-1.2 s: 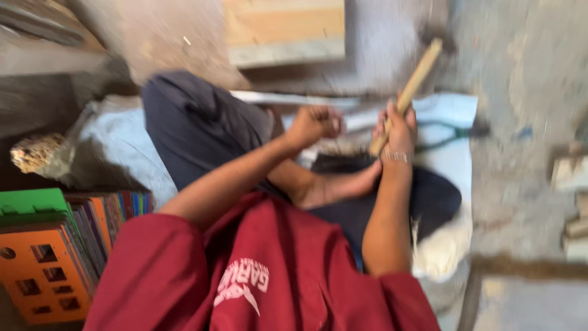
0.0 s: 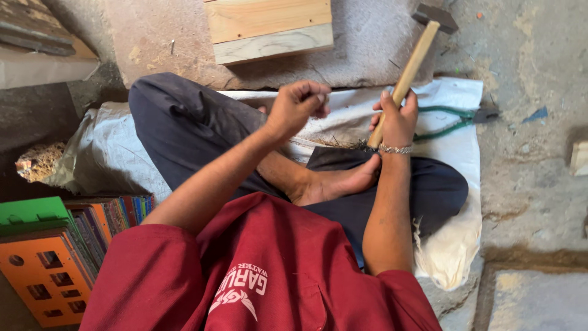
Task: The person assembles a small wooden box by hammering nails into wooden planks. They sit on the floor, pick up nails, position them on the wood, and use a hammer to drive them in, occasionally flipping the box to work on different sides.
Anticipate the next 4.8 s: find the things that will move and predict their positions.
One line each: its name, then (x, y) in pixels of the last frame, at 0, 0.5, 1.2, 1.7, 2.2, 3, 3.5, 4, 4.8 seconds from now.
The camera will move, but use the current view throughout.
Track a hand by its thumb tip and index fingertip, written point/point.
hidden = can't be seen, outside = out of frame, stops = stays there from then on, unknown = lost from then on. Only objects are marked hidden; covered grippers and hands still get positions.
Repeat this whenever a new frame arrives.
wooden-handled hammer: (411, 72) (418, 47) (418, 47) (404, 58) outside outside outside (343, 8) (385, 83)
small metal nail: (324, 100) outside outside outside outside hidden hidden hidden hidden
left hand: (321, 95)/(327, 91) outside outside outside outside outside outside outside (355, 154)/(354, 149)
right hand: (385, 93)/(396, 88) (360, 38)/(368, 23) (349, 8)/outside (385, 76)/(388, 67) (298, 35)/outside (326, 13)/outside (346, 10)/outside (327, 68)/(343, 31) (374, 102)/(393, 79)

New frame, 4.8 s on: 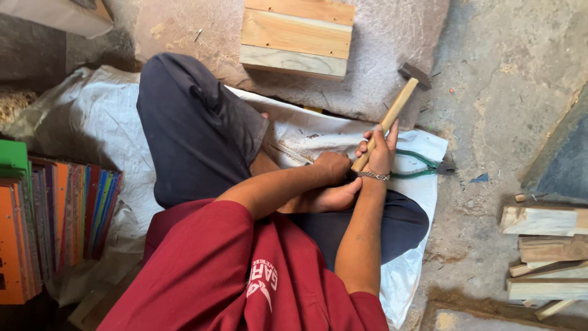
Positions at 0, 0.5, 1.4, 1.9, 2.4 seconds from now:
wooden-handled hammer: (392, 113) (397, 117) (393, 104) (390, 104) (347, 84)
left hand: (346, 173)/(344, 169) (351, 167)/(349, 162) (243, 3)/(244, 7) outside outside/(271, 6)
right hand: (380, 127)/(395, 113) (383, 128)/(399, 115) (382, 118)/(400, 106) (384, 121)/(406, 112) (283, 76)/(293, 69)

